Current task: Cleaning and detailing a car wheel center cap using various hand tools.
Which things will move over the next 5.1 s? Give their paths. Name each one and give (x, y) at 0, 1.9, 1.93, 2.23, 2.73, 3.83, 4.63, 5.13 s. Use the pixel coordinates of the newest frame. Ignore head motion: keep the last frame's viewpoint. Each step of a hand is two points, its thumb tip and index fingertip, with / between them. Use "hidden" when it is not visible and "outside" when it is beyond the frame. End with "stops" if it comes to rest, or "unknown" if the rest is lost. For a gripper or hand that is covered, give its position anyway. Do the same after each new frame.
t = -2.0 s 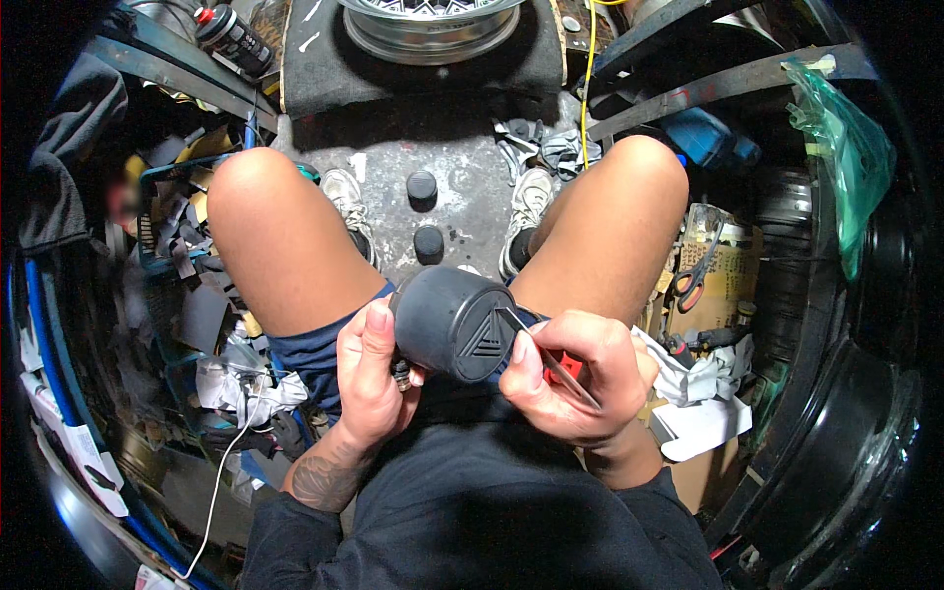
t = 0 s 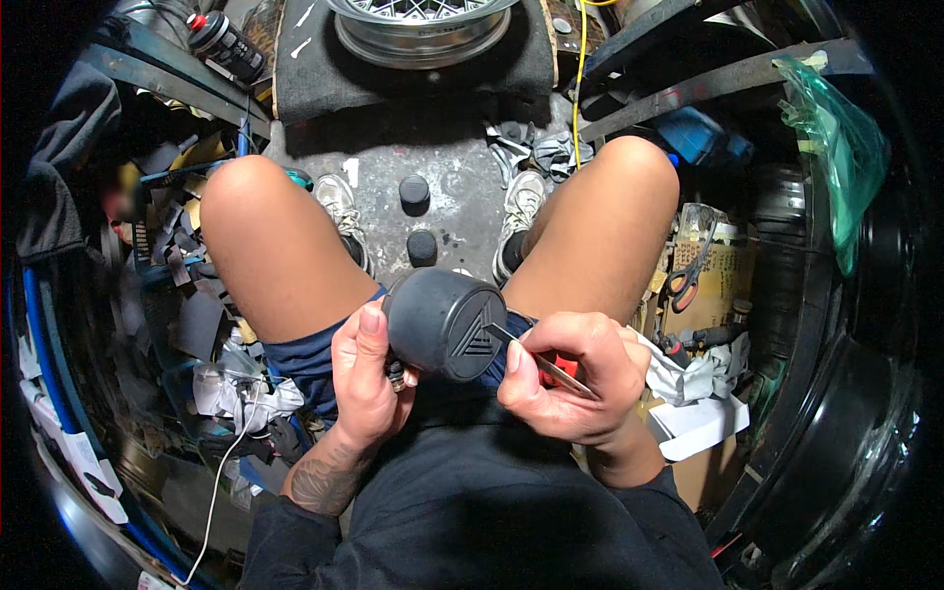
black wheel center cap with triangle logo: (447, 323) (444, 331) (444, 331) (445, 336) (456, 350) stops
left hand: (358, 304)/(417, 308) (375, 293)/(430, 300) (376, 292)/(431, 298) (370, 292)/(443, 291) (396, 298)/(459, 305) (400, 295)/(448, 308) stops
right hand: (513, 346)/(534, 339) (507, 343)/(522, 331) (507, 343)/(521, 329) (506, 344)/(519, 323) (510, 347)/(523, 327) (521, 356)/(526, 340) stops

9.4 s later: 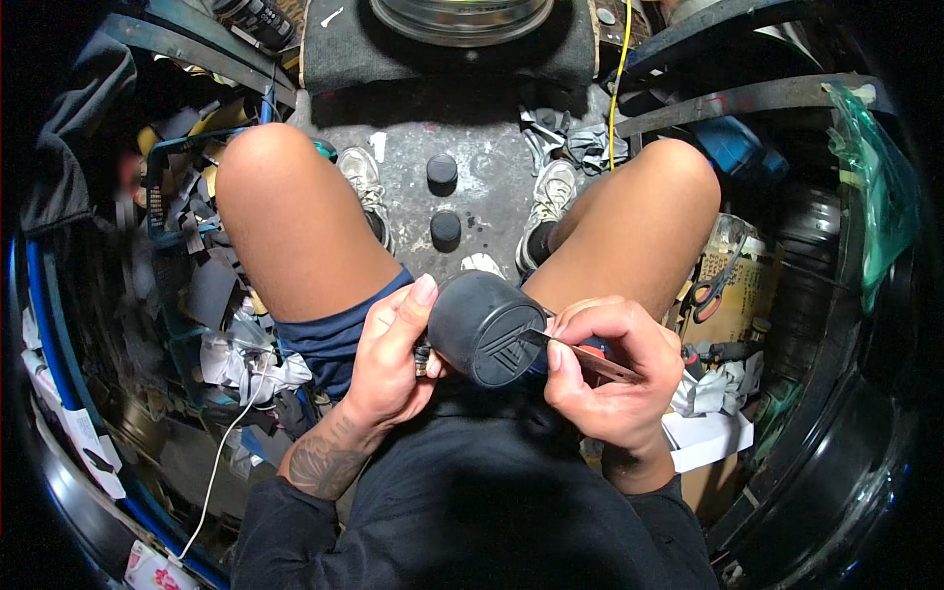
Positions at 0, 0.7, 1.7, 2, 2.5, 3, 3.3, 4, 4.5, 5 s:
black wheel center cap with triangle logo: (487, 329) (485, 322) (478, 313) (478, 312) (477, 312) (477, 311) (478, 311) (474, 311) stops
thin metal blade: (580, 357) (575, 358) (561, 348) (562, 349) (560, 350) (561, 346) (565, 342) (556, 346) stops
left hand: (413, 282)/(462, 298) (420, 276)/(461, 298) (410, 268)/(459, 286) (412, 269)/(461, 286) (409, 270)/(457, 282) (406, 269)/(455, 280) (407, 271)/(454, 283) (394, 285)/(441, 299) (391, 287)/(441, 296) (392, 293)/(440, 303)
right hand: (551, 351)/(568, 337) (544, 345)/(565, 331) (535, 334)/(553, 322) (535, 334)/(553, 322) (535, 335)/(552, 321) (543, 330)/(555, 323) (539, 327)/(557, 316) (541, 326)/(554, 318) (531, 334)/(547, 325) (525, 331)/(543, 320)

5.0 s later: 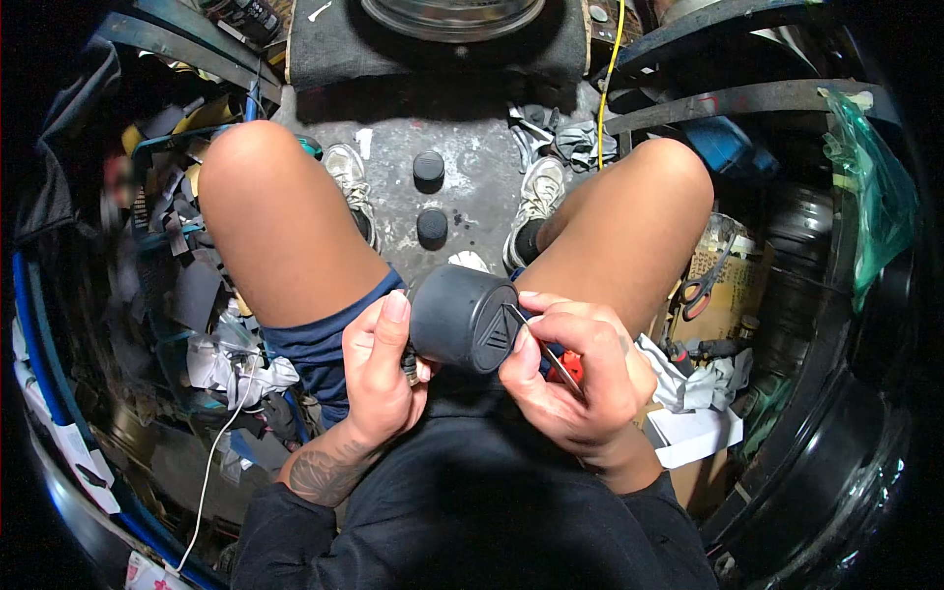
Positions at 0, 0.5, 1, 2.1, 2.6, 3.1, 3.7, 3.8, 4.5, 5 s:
thin metal blade: (546, 353) (566, 369) (547, 353) (547, 361) (547, 357) (542, 362) (542, 371) (542, 371) stops
left hand: (383, 297)/(432, 307) (374, 287)/(430, 289) (377, 290)/(429, 299) (366, 283)/(430, 280) (364, 288)/(427, 282) (366, 292)/(429, 287) unknown
right hand: (520, 335)/(539, 325) (535, 355)/(561, 343) (524, 338)/(546, 326) (519, 345)/(540, 334) stops

